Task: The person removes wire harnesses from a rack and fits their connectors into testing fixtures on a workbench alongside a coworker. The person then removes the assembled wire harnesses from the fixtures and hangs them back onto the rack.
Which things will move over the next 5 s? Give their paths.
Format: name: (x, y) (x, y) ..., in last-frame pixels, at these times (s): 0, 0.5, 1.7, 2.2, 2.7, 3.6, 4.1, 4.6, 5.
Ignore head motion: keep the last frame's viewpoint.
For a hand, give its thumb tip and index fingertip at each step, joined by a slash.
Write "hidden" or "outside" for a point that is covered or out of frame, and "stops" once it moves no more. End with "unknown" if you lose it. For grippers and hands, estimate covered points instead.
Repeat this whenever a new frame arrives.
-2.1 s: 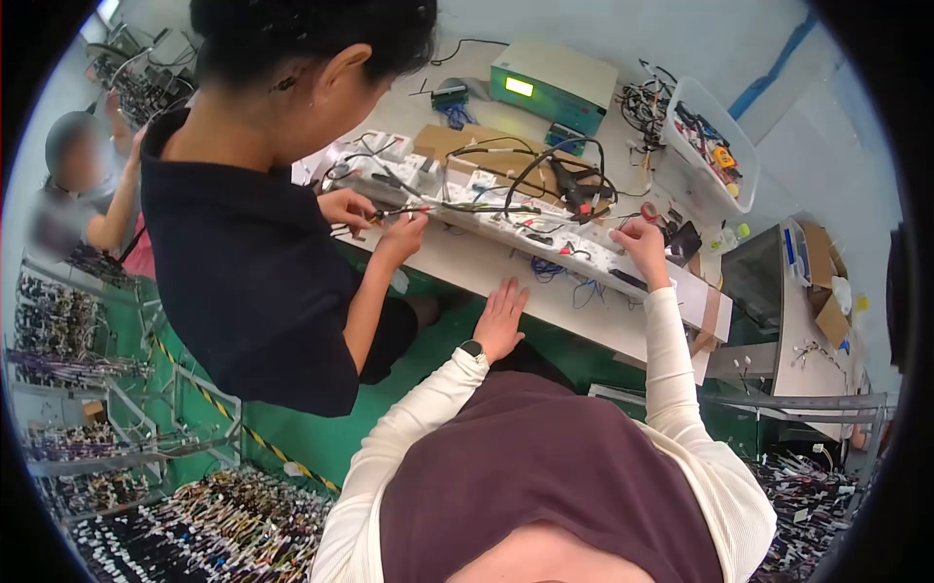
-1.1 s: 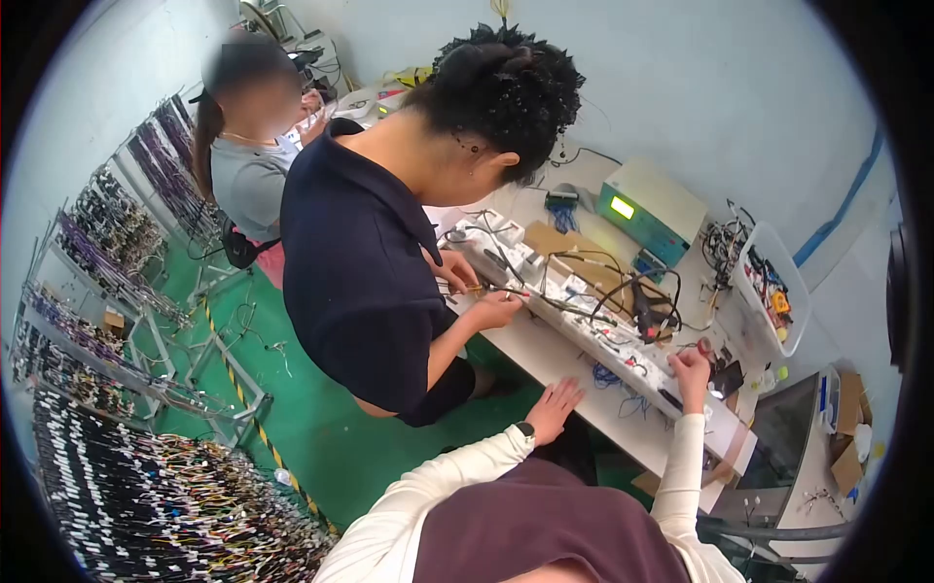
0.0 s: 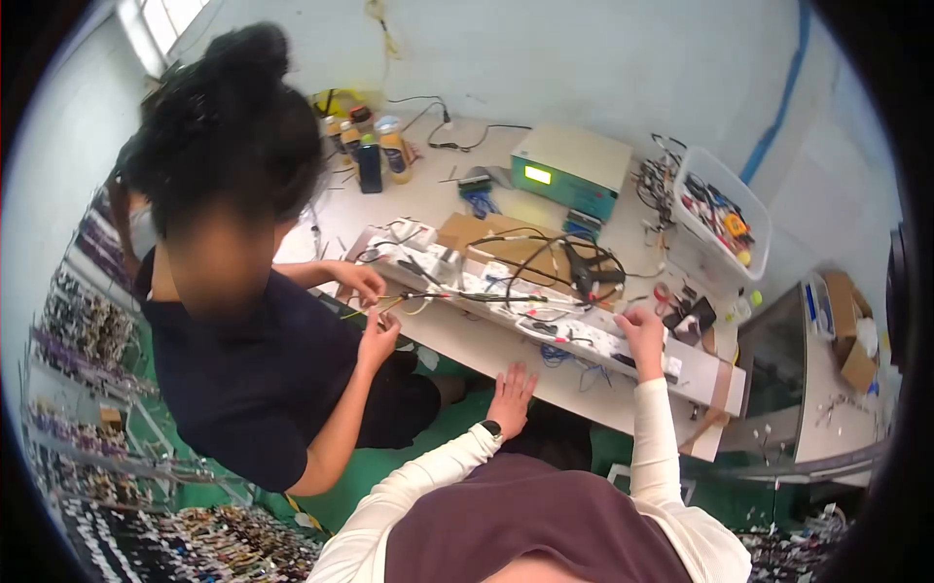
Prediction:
left hand: (526, 416)/(533, 372) (522, 416)/(535, 373) (519, 428)/(528, 400) (535, 433)/(531, 434) (542, 449)/(535, 444) (546, 447)/(541, 438) (524, 437)/(511, 420) (530, 434)/(513, 441) (485, 432)/(484, 439)

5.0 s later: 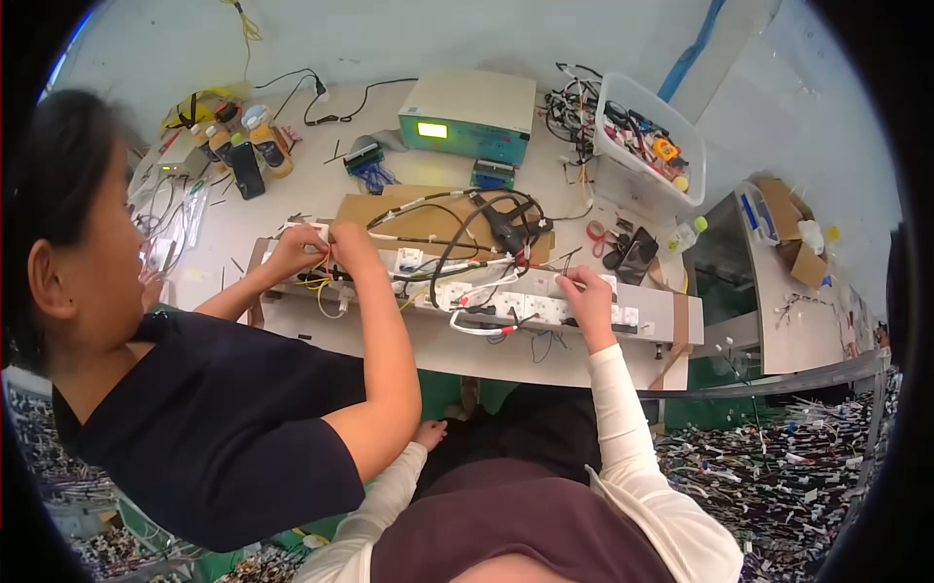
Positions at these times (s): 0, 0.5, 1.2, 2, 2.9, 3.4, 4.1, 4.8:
left hand: (446, 416)/(448, 422) (433, 428)/(426, 429) (428, 450)/(421, 453) (365, 330)/(358, 321) (425, 390)/(424, 380) (451, 397)/(456, 393) (449, 378)/(455, 374) (438, 302)/(412, 277)
right hand: (561, 279)/(568, 277) (562, 281)/(569, 278) (562, 281)/(568, 278) (562, 280)/(569, 278) (588, 336)/(609, 321) (649, 350)/(656, 358) (663, 360)/(673, 355) (526, 332)/(538, 288)

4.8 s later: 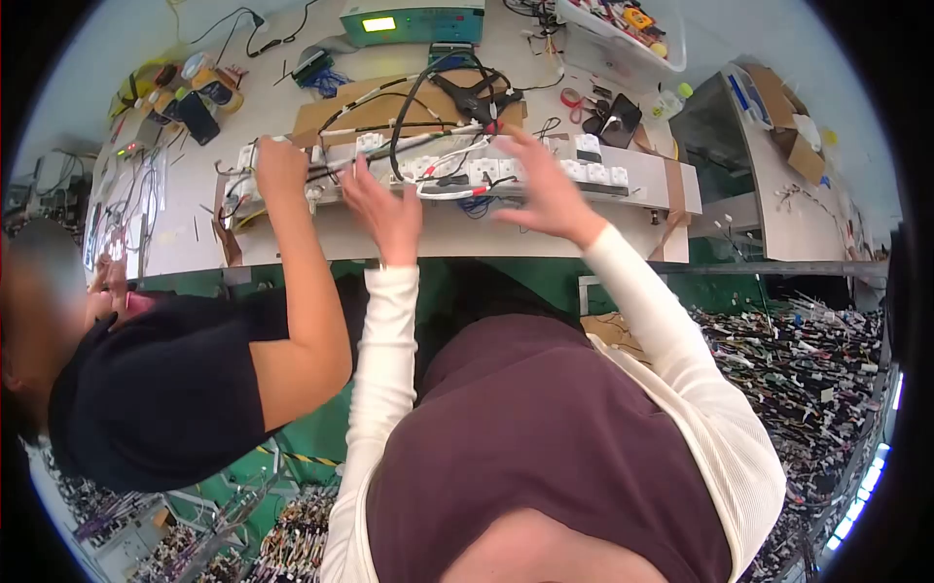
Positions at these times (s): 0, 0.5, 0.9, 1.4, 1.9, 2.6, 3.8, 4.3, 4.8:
black wire harness with white connectors: (400, 128) (416, 122) (439, 134) (451, 130) (409, 148) (470, 81) hidden outside hidden
left hand: (403, 179)/(369, 157) (383, 155)/(348, 149) (403, 158)/(369, 152) (369, 143)/(354, 145) (374, 157)/(352, 152) (438, 309)/(387, 266) unknown
right hand: (502, 193)/(506, 143) (473, 119)/(483, 114) (615, 258)/(576, 221) (532, 135)/(529, 118) (555, 152)/(538, 121) (495, 131)/(484, 145) outside outside outside

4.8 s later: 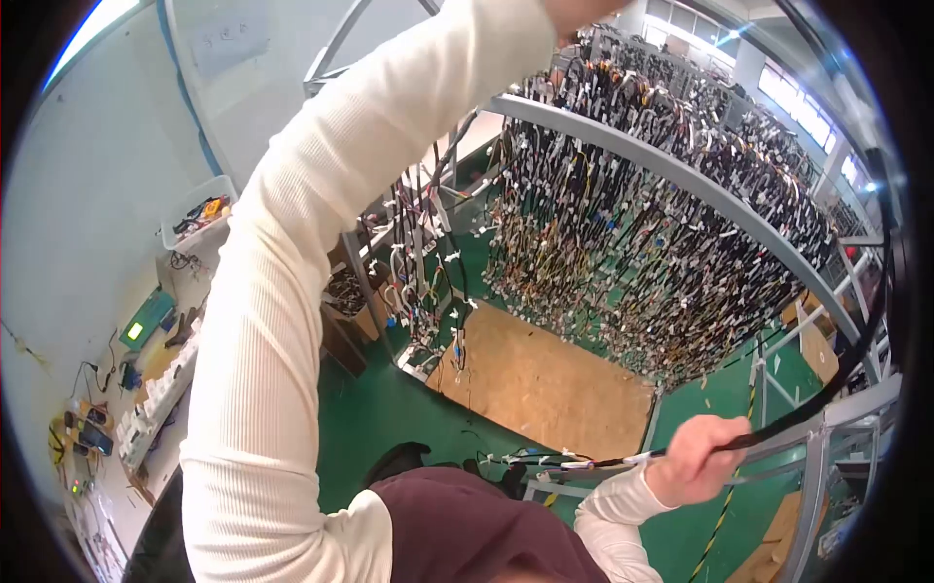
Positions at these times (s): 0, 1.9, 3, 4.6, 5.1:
black wire harness with white connectors: (880, 219) (661, 17) (578, 211) hidden hidden
bunch of black wire harnesses: (420, 248) (431, 200) (385, 197) (307, 198) (295, 180)
left hand: outside (414, 232)/(422, 221) (364, 204)/(391, 219) (284, 259)/(265, 234) (255, 298)/(255, 292)
right hand: (728, 465)/(712, 434) (724, 69)/(717, 54) (575, 90)/(606, 74) (361, 118)/(359, 119) (291, 132)/(310, 120)

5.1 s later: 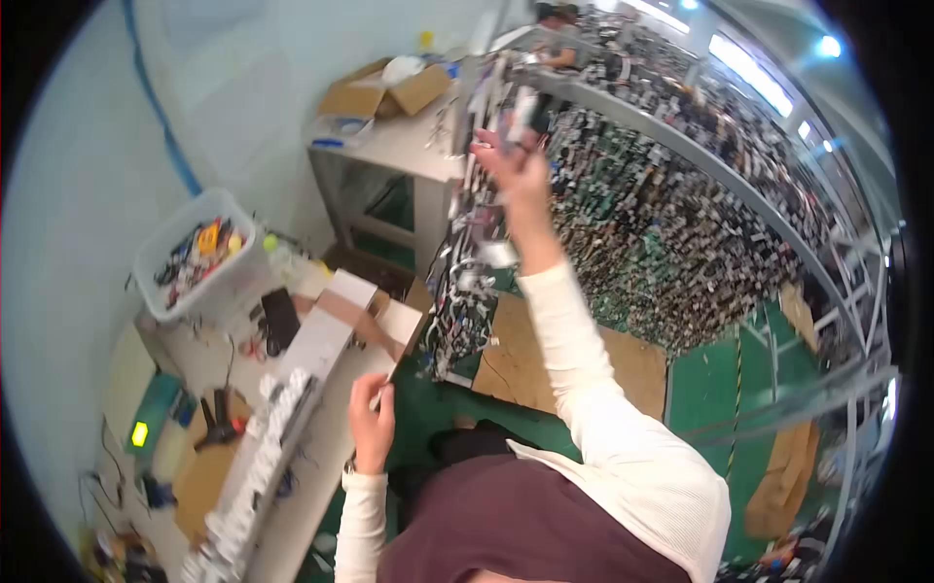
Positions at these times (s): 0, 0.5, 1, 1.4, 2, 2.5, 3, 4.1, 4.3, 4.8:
bunch of black wire harnesses: (479, 219) (506, 226) (753, 288) (787, 368) hidden hidden hidden (798, 376) (798, 376) hidden
left hand: (389, 390)/(384, 380) (567, 212)/(548, 180) (788, 357)/(799, 314) (728, 388)/(739, 362) (469, 476)/(450, 473) outside outside unknown
right hand: (493, 142)/(500, 122) (536, 127)/(544, 136) (805, 262)/(802, 268) (858, 330)/(862, 355) (525, 466)/(526, 466) (361, 352)/(360, 337) (313, 455)/(297, 444) outside outside outside

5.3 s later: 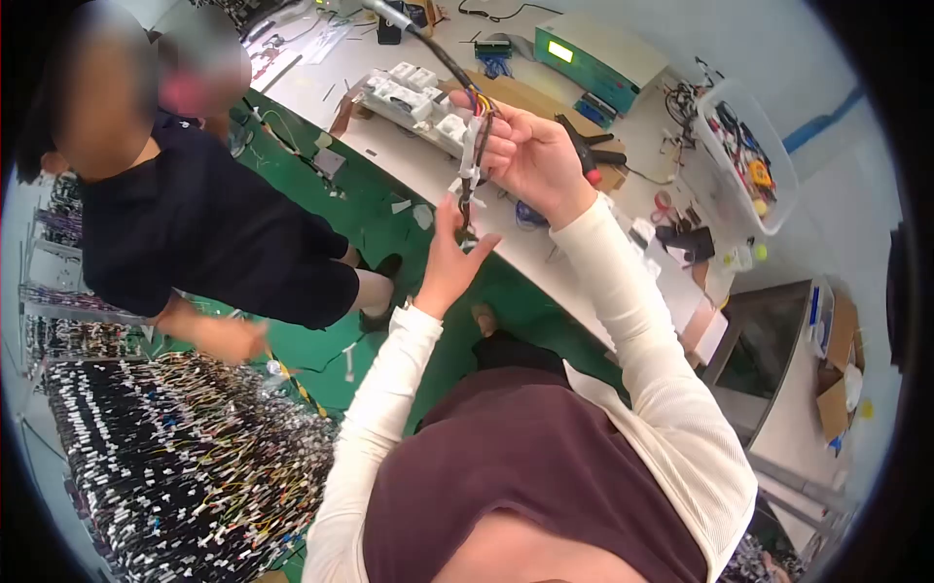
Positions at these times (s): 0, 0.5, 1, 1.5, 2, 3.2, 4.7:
black wire harness with white connectors: (479, 124) (511, 136) (550, 160) (496, 145) (468, 85) (473, 57) (462, 79)
left hand: (490, 235)/(452, 200) (459, 174)/(455, 165) (469, 204)/(467, 200) (423, 178)/(426, 190) (412, 87)/(425, 98) (502, 178)/(515, 169) (466, 136)/(470, 124)
right hand: (513, 131)/(448, 100) (494, 138)/(488, 124) (460, 125)/(458, 113) (440, 123)/(443, 124) (452, 126)/(470, 108) (528, 74)/(493, 96) (530, 132)/(522, 115)

